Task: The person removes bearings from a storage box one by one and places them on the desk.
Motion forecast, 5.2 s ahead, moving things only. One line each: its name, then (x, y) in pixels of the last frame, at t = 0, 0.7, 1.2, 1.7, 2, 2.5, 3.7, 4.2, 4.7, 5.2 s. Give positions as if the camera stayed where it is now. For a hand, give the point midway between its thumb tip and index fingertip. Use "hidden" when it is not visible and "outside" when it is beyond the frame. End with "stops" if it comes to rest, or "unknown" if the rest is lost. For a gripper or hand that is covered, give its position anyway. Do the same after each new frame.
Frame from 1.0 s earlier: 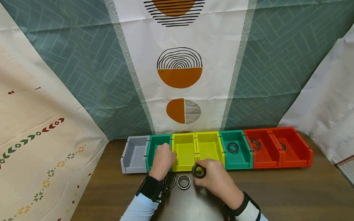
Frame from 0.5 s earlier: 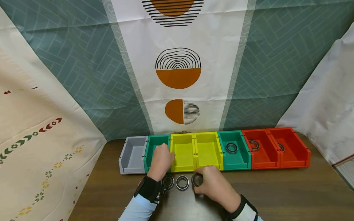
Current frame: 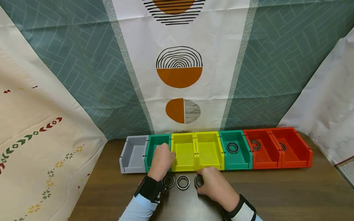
right hand: (197, 185) (197, 186) (197, 186) (194, 180) (198, 167) (216, 144) (226, 149) (227, 150) (226, 151) (227, 154)

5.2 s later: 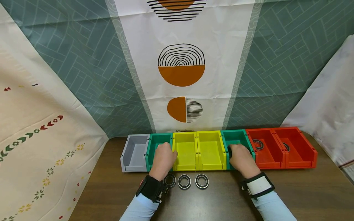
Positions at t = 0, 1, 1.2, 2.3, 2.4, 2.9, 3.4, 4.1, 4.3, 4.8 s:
black and silver ring bearing: (232, 150) (234, 148) (237, 146) (230, 150) (228, 151) (224, 158) (220, 169) (218, 178) (218, 179) (218, 182)
right hand: (229, 154) (231, 148) (233, 146) (225, 149) (224, 150) (219, 157) (214, 169) (213, 179) (214, 180) (215, 184)

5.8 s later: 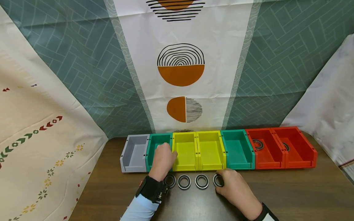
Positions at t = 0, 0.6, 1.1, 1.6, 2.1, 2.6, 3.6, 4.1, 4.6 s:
right hand: (215, 183) (219, 165) (241, 143) (256, 136) (257, 140) (255, 141) (256, 145) (257, 150) (258, 153)

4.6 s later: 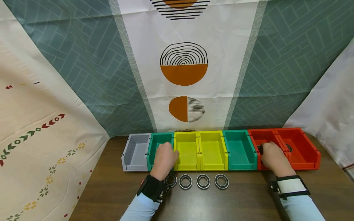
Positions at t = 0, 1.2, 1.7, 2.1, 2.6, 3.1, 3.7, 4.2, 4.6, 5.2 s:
black and silver ring bearing: (261, 149) (270, 145) (265, 147) (259, 152) (252, 158) (247, 167) (242, 176) (241, 178) stops
right hand: (261, 153) (266, 144) (259, 147) (255, 151) (248, 158) (242, 166) (236, 174) (236, 178) stops

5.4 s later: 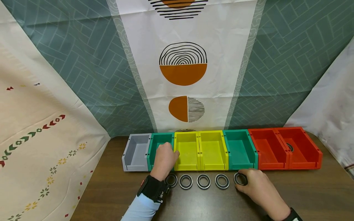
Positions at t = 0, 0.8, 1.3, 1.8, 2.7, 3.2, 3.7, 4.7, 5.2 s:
right hand: (236, 181) (249, 161) (272, 144) (286, 139) (290, 145) (287, 146) (284, 149) unknown

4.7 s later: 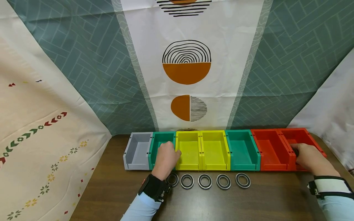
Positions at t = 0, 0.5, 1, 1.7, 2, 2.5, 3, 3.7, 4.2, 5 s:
black and silver ring bearing: hidden hidden (296, 152) (301, 141) (300, 136) (285, 137) (277, 144) (272, 155) (269, 164) (265, 177)

